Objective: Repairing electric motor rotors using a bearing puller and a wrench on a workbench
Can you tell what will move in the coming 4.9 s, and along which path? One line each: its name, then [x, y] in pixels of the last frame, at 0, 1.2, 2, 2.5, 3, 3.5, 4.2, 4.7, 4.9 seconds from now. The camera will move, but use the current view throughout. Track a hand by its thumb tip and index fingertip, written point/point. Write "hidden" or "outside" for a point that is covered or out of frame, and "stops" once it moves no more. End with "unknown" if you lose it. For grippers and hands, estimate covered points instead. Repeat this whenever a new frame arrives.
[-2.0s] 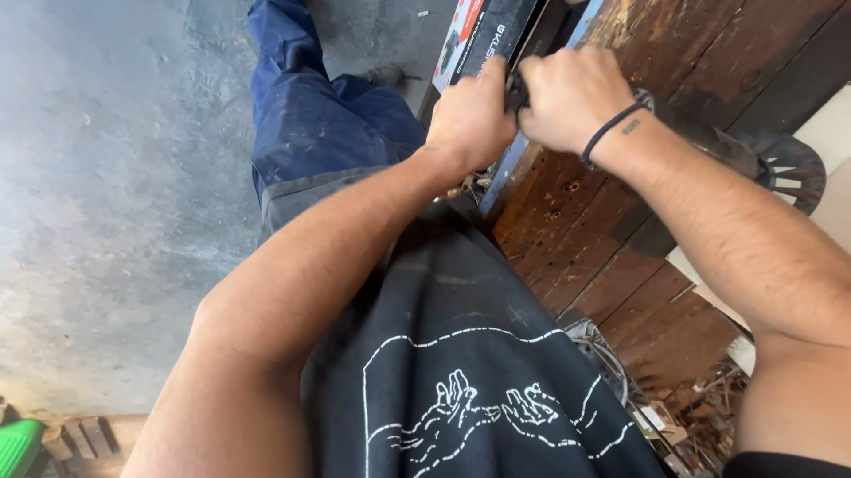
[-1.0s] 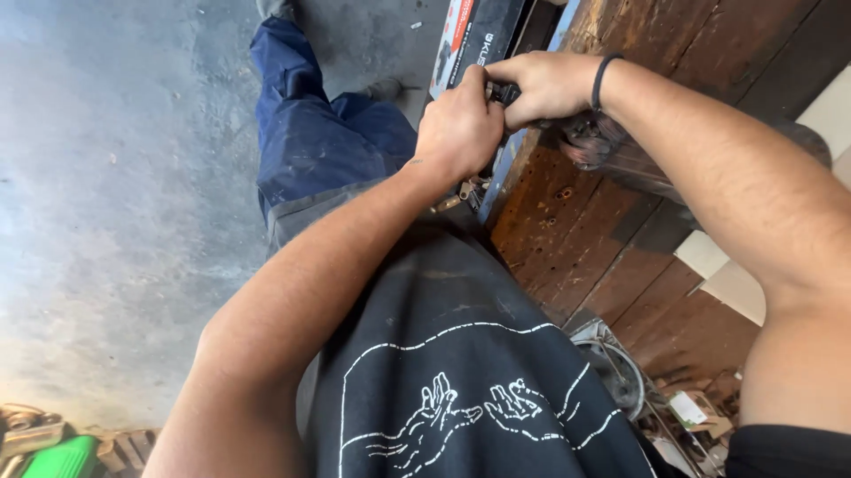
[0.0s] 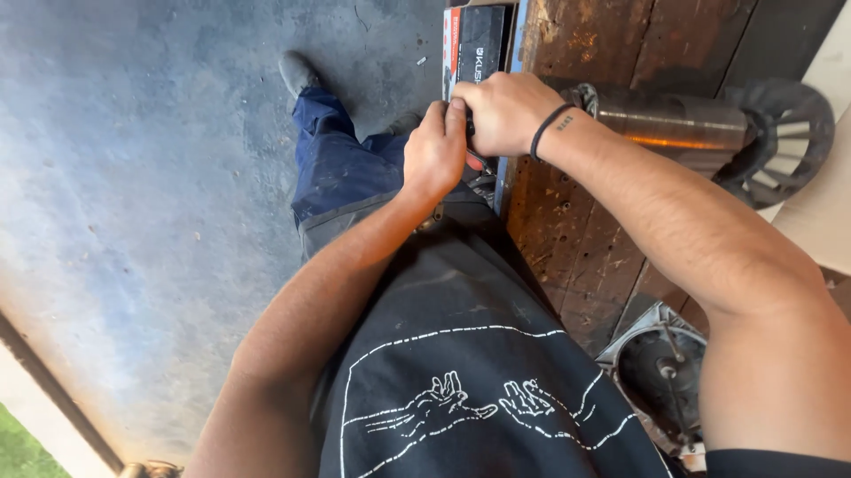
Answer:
black bearing puller: [469, 123] [463, 148] [459, 123] [481, 126] [481, 122] [457, 104] [533, 90] [584, 59] [592, 35]
left hand: [457, 100]/[460, 131] [457, 110]/[456, 132] [460, 113]/[467, 110] [454, 111]/[462, 113] [469, 121]/[466, 107] [456, 95]/[453, 87] [504, 17]/[509, 19] [665, 41]/[682, 49] [616, 34]/[593, 68]
right hand: [484, 133]/[475, 120] [467, 118]/[473, 105] [477, 119]/[475, 113] [455, 186]/[460, 162] [453, 143]/[450, 135] [443, 114]/[437, 120] [535, 83]/[530, 85] [592, 34]/[579, 47] [595, 1]/[596, 32]

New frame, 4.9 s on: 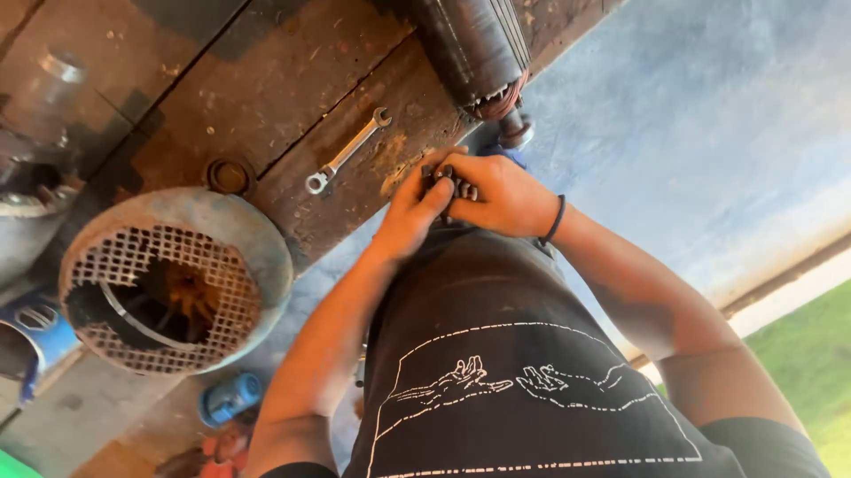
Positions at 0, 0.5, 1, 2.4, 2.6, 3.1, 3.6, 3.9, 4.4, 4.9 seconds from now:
black bearing puller: [455, 186] [426, 179] [440, 179] [466, 178] [467, 172] [463, 165] [485, 176] [501, 170] [505, 158] [528, 181]
left hand: [450, 181]/[456, 147] [428, 172]/[429, 152] [442, 167]/[441, 147] [473, 169]/[472, 149] [480, 168]/[479, 147] [478, 160]/[476, 135] [528, 189]/[517, 141] [561, 185]/[547, 113] [539, 166]/[505, 158] [554, 194]/[529, 179]
right hand: [444, 206]/[451, 184] [470, 193]/[456, 200] [464, 200]/[466, 193] [491, 210]/[494, 198] [497, 188]/[479, 213] [486, 200]/[479, 181] [506, 177]/[482, 186] [514, 171]/[489, 184] [562, 5]/outside [542, 20]/[533, 15]

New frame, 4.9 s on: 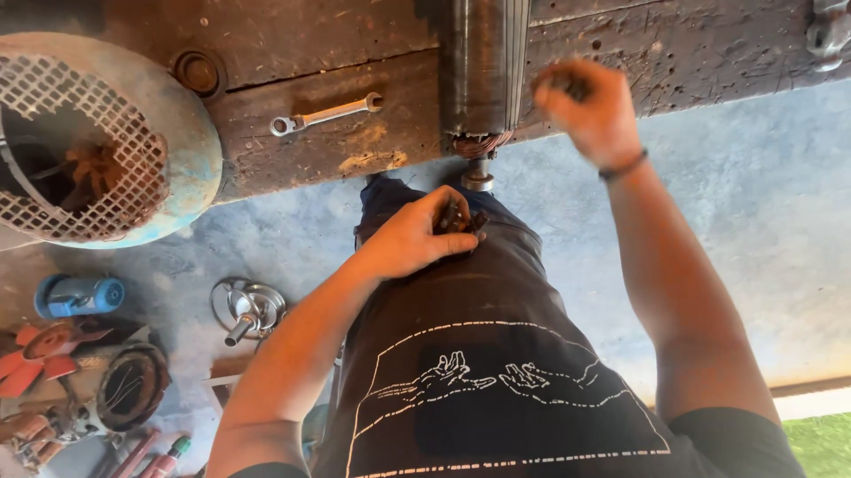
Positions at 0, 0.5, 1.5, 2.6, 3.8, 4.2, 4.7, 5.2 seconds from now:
black bearing puller: [461, 222] [454, 218] [434, 229] [426, 238] [501, 261] [482, 238] [492, 206] [496, 211]
left hand: [476, 243]/[464, 221] [466, 249]/[467, 167] [429, 239]/[440, 210] [431, 235]/[435, 228] [497, 247]/[499, 243] [485, 227]/[485, 223] [495, 191]/[496, 186] [498, 194]/[503, 184]
right hand: [534, 99]/[530, 91] [459, 218]/[458, 205] [425, 223]/[430, 215] [438, 226]/[444, 213] [506, 245]/[502, 228] [483, 248]/[494, 218] [499, 240]/[486, 241] [500, 239]/[487, 240]

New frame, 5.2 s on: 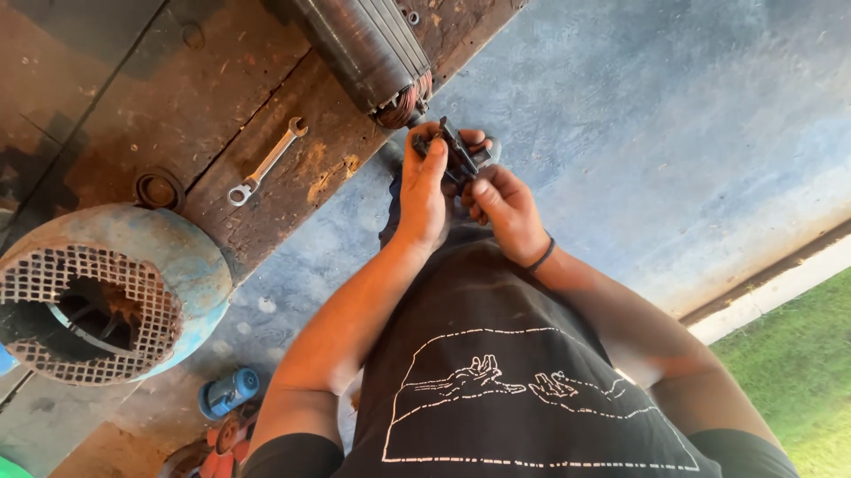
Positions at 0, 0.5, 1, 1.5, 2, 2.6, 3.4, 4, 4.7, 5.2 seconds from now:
black bearing puller: [455, 157] [458, 171] [452, 179] [451, 163] [449, 159] [447, 153] [448, 153] [447, 151] [449, 150] [454, 162]
left hand: [438, 142]/[441, 128] [441, 160]/[443, 151] [445, 165]/[445, 159] [441, 148]/[447, 142] [442, 150]/[447, 139] [443, 144]/[440, 135] [449, 144]/[446, 134] [447, 148]/[443, 136] stops
right hand: [480, 180]/[471, 188] [481, 197]/[474, 206] [468, 200]/[464, 217] [458, 189]/[461, 195] [459, 178]/[474, 166] [455, 163]/[454, 129] [459, 155]/[453, 121] [455, 151]/[451, 119] [461, 154]/[463, 124] [481, 179]/[462, 197]

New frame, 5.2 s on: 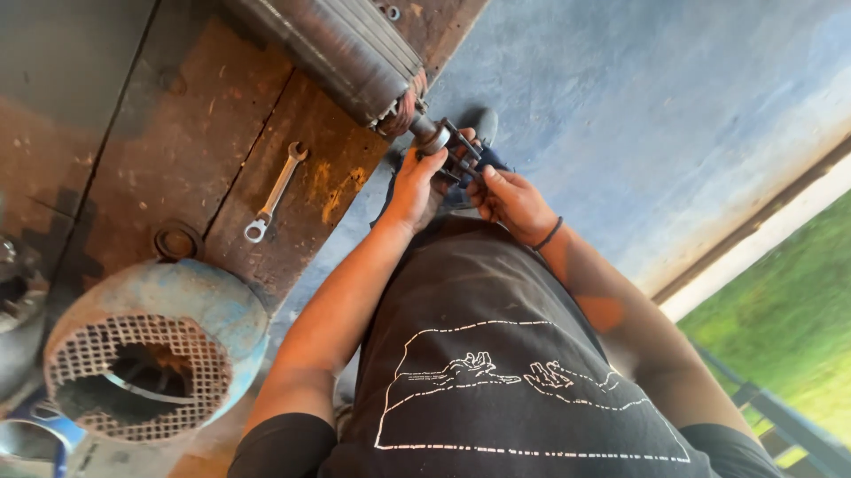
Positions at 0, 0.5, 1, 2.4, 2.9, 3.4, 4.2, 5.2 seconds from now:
left hand: [446, 148]/[446, 129] [439, 147]/[440, 128] [441, 152]/[442, 127] [443, 156]/[445, 130] [443, 152]/[440, 126] [434, 172]/[447, 113] [429, 173]/[446, 114] [427, 174]/[433, 118]
right hand: [490, 165]/[473, 186] [464, 179]/[477, 168] [465, 176]/[470, 173] [468, 167]/[454, 186] [460, 173]/[464, 173] [455, 176]/[462, 171] [466, 172]/[466, 173] [468, 149]/[456, 149]

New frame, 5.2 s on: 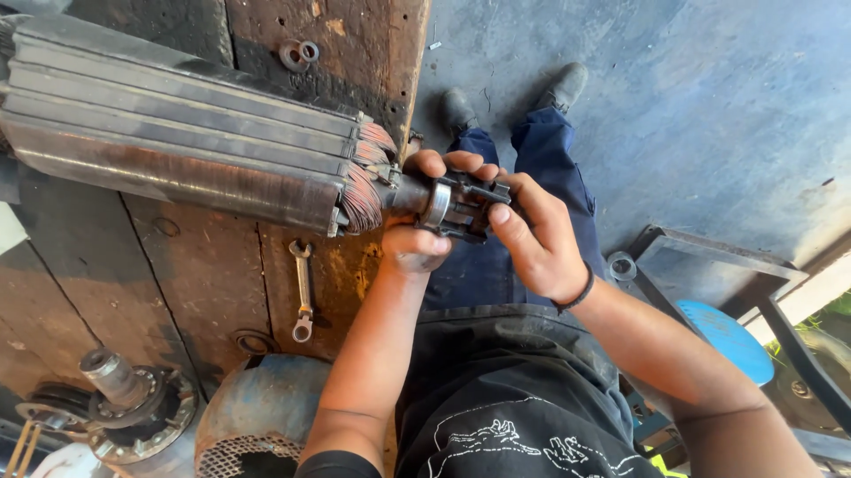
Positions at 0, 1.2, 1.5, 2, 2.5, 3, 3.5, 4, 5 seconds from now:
black bearing puller: [468, 208] [472, 208] [477, 206] [485, 204] [480, 205] [456, 238] [460, 226] [465, 224] [450, 230]
silver combination wrench: [302, 289] [302, 289] [302, 289] [302, 289] [302, 289] [302, 289] [278, 277] [524, 295] [578, 144]
left hand: [453, 246]/[434, 169] [439, 252]/[433, 172] [448, 221]/[440, 170] [470, 226]/[448, 170] [450, 216]/[383, 157] [453, 215]/[432, 180] [471, 203]/[402, 160] [455, 210]/[438, 173] [438, 216]/[427, 186]
right hand: [500, 198]/[486, 194] [515, 218]/[511, 222] [512, 213]/[512, 228] [520, 199]/[525, 244] [556, 211]/[537, 237] [356, 364]/[300, 364] [319, 348]/[315, 339] [558, 337]/[564, 315] [565, 123]/[559, 150]

